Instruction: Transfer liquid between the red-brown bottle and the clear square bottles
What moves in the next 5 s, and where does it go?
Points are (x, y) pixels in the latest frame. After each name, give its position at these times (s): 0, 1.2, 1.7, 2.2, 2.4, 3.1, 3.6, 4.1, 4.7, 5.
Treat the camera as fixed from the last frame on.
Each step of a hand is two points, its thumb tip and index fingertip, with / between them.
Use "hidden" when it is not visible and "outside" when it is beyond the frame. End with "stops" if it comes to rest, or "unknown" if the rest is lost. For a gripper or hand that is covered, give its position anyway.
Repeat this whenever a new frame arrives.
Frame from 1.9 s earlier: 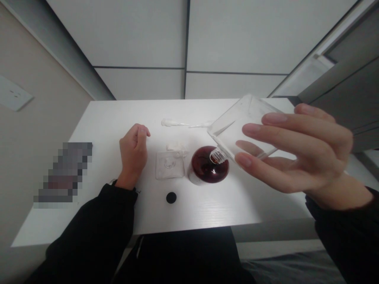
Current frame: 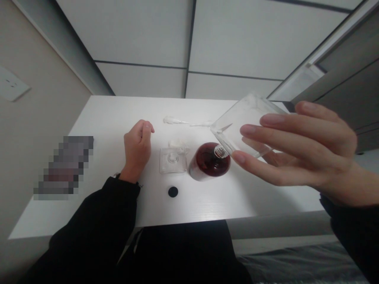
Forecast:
clear square glass bottle: (249, 128) (246, 129) (246, 130) (244, 131) (243, 132) (243, 131) (240, 133) (249, 135) (244, 137) (241, 139)
left hand: (147, 124)/(152, 135) (150, 125)/(153, 136) (150, 125)/(155, 137) (151, 125)/(155, 138) (151, 125)/(155, 138) (236, 128)/(244, 117) (230, 132)/(245, 124) (230, 135)/(240, 123) (228, 145)/(242, 114) (226, 147)/(242, 120)
right hand: (253, 149)/(228, 162) (246, 139)/(225, 158) (245, 142)/(224, 159) (248, 144)/(224, 159) (246, 144)/(223, 160) (246, 148)/(227, 163) (257, 152)/(228, 169) unknown

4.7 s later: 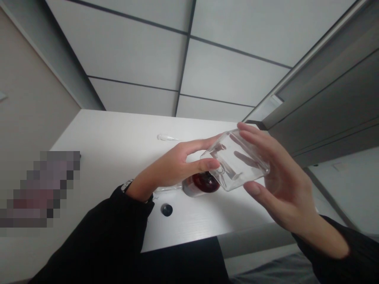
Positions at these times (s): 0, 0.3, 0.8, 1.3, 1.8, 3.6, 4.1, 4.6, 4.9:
clear square glass bottle: (236, 159) (231, 161) (225, 161) (224, 161) (222, 165) (205, 171) hidden (193, 175) (193, 176)
left hand: (224, 166)/(231, 139) (223, 168)/(232, 144) (195, 151)/(210, 125) (153, 127)/(163, 130) (153, 132)/(150, 148) (155, 132)/(141, 153) stops
right hand: (238, 185)/(242, 134) (233, 185)/(242, 135) (229, 187)/(238, 138) (228, 189)/(236, 138) (239, 182)/(248, 136) (226, 186)/(229, 143) (223, 189)/(224, 146) (220, 190)/(223, 145) (223, 186)/(220, 146)

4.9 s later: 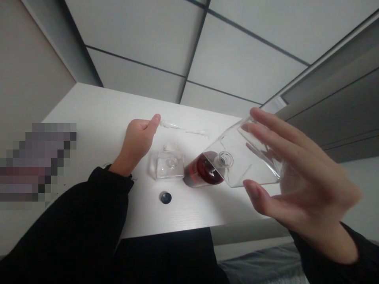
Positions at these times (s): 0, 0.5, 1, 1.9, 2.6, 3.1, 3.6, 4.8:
clear square glass bottle: hidden hidden (255, 155) (255, 156) (220, 150) (210, 148) (210, 148) (208, 157)
red-brown bottle: (205, 169) (205, 169) (205, 169) (205, 169) (205, 169) (205, 169) (205, 169) (252, 181)
left hand: (159, 117)/(142, 135) (161, 117)/(142, 135) (159, 117)/(142, 136) (158, 117)/(142, 137) (159, 119)/(141, 135) (162, 122)/(144, 134) (162, 121)/(146, 134) (203, 171)/(212, 140)
right hand: (237, 178)/(253, 128) (234, 179)/(254, 128) (257, 175)/(274, 124) (267, 176)/(256, 135) (215, 164)/(220, 148) (206, 165)/(210, 147) (227, 169)/(223, 160) (235, 189)/(251, 171)

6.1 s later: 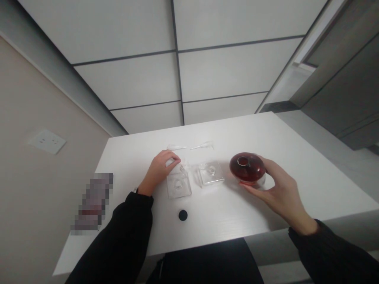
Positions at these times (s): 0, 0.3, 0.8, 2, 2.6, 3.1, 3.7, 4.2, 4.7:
clear square glass bottle: (178, 185) (178, 185) (178, 185) (177, 183) (188, 179) stops
red-brown bottle: (248, 170) (241, 169) (239, 167) (240, 164) (237, 163) (235, 162) stops
left hand: (180, 160)/(177, 162) (167, 152)/(164, 164) (166, 152)/(169, 156) (180, 194)/(175, 164) (191, 189)/(186, 164) (192, 189)/(187, 165) (192, 189)/(187, 164) (192, 189)/(188, 164) (190, 191)/(182, 161)
right hand: (241, 182)/(251, 157) (236, 179)/(243, 156) (238, 175)/(242, 155) (238, 173)/(243, 151) (238, 170)/(238, 149) (239, 166)/(237, 148) (241, 164)/(237, 147) stops

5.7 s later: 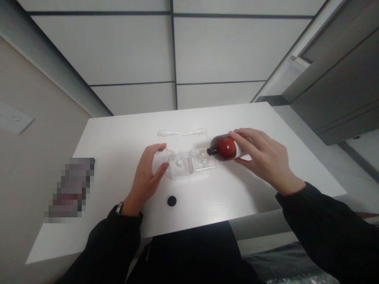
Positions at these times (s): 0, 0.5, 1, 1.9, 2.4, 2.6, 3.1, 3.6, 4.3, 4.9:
right hand: (233, 150)/(231, 133) (234, 149)/(231, 132) (233, 150)/(231, 133) (234, 149)/(231, 132) (236, 148)/(231, 133) (235, 148)/(231, 132) (235, 148)/(232, 132) (237, 146)/(232, 131) (239, 145)/(233, 130) (240, 145)/(232, 128)

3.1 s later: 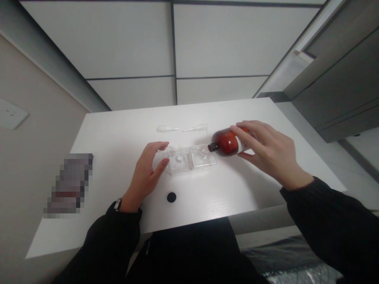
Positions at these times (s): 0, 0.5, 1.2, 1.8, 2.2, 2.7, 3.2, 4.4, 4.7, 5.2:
clear square glass bottle: (203, 156) (203, 156) (203, 156) (203, 156) (203, 156) (203, 156) (203, 156) (203, 156) (203, 156) (207, 149)
red-brown bottle: (229, 141) (230, 140) (231, 139) (232, 138) (232, 137) (232, 137) (232, 137) (229, 140) (242, 142) (258, 162)
left hand: (167, 159)/(168, 145) (167, 158)/(168, 145) (167, 158)/(168, 145) (167, 158)/(168, 146) (167, 158)/(168, 146) (167, 158)/(168, 147) (167, 158)/(168, 147) (167, 157)/(168, 146) (172, 161)/(169, 144) (201, 160)/(206, 130)
right hand: (236, 144)/(233, 128) (238, 143)/(233, 127) (240, 141)/(234, 126) (241, 141)/(234, 124) (241, 140)/(234, 124) (241, 140)/(234, 123) (242, 140)/(233, 122) (234, 145)/(232, 125) (233, 158)/(245, 128) (249, 183)/(253, 147)

